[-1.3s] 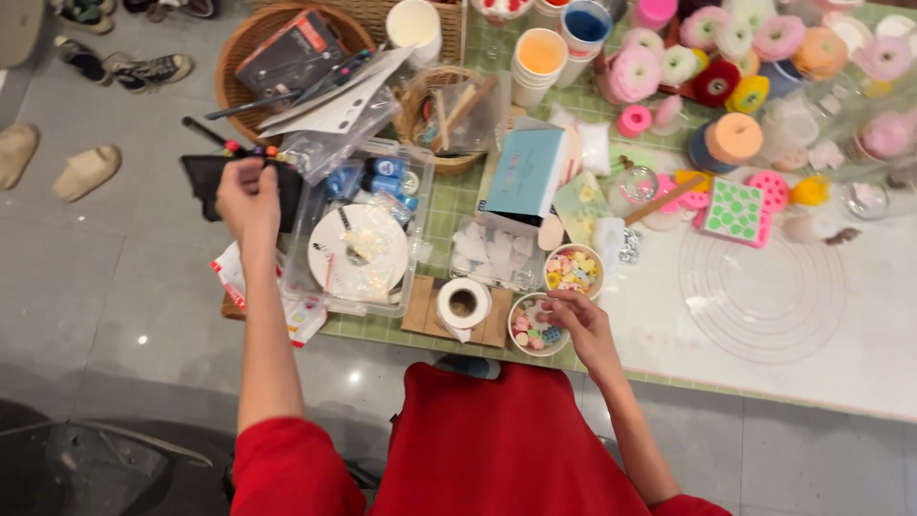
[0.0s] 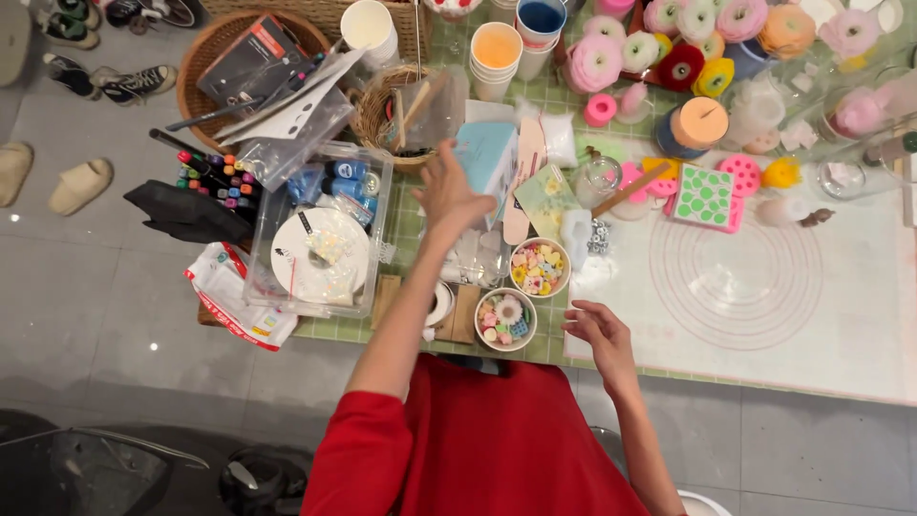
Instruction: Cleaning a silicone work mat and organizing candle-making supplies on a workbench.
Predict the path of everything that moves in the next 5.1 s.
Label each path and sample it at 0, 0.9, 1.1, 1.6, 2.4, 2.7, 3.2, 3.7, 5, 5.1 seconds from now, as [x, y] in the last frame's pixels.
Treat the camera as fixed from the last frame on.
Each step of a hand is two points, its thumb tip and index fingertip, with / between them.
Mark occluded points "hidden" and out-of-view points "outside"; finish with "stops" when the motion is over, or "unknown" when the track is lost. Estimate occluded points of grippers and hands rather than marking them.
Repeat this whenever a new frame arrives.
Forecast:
light blue box: [484, 165] [329, 242] [344, 254] stops
flat floral package with pink flap: [526, 172] [526, 172] [526, 172] [516, 170] [500, 134] [508, 127] [536, 164] stops
small floral card with white back: [547, 199] [547, 199] [547, 199] [547, 199] [537, 214] [535, 216] [575, 186] [504, 268] [498, 236] [500, 242]
left hand: [490, 207]/[451, 141] [375, 296]/[312, 236] [463, 252]/[442, 209] [558, 234]/[559, 162] [472, 179]/[463, 171] [494, 178]/[484, 166] [475, 279]/[473, 202] [496, 225]/[484, 210] [489, 239]/[481, 230] [483, 253]/[473, 245]
right hand: [583, 314]/[573, 304] [578, 298]/[567, 287] [584, 295]/[575, 286] [614, 275]/[607, 266] [556, 223]/[573, 176] [563, 211]/[570, 183] [614, 187]/[617, 186] [530, 284]/[517, 270] [502, 260]/[508, 215] [500, 277]/[506, 227]

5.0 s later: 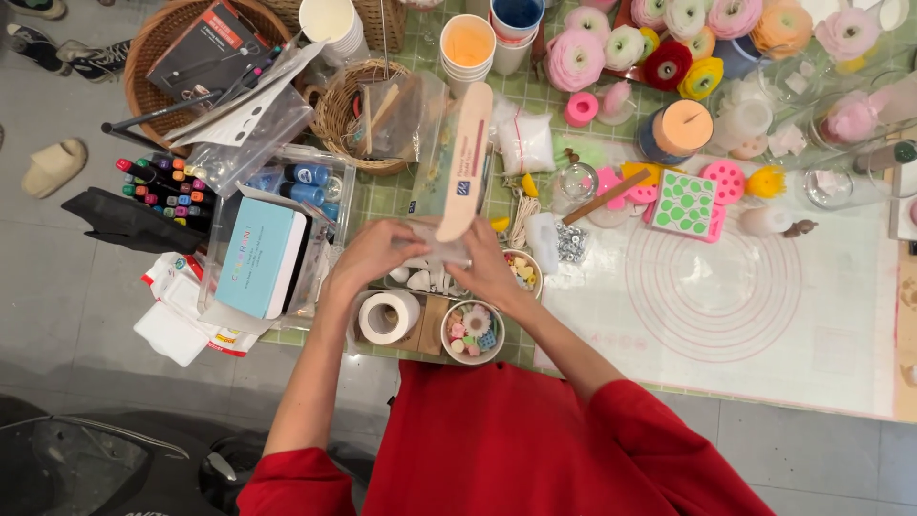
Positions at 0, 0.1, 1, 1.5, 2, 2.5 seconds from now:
small floral card with white back: [437, 244] [440, 249] [431, 254] [424, 258] stops
paper cup of yellow and pink wax shapes: [521, 272] [521, 272] [521, 272] [528, 293] [552, 298] [529, 307]
paper cup of pastel wax flowers: [471, 331] [471, 331] [471, 331] [495, 346] [490, 316] [475, 322]
left hand: [428, 246]/[422, 235] [425, 259]/[417, 249] [411, 268]/[393, 228] [479, 331]/[473, 323] [468, 303]/[465, 295] [588, 234]/[645, 256]
right hand: [446, 266]/[451, 220] [443, 283]/[451, 231] [426, 296]/[453, 239] [516, 305]/[509, 258] [566, 288]/[562, 268] [726, 270]/[643, 219]

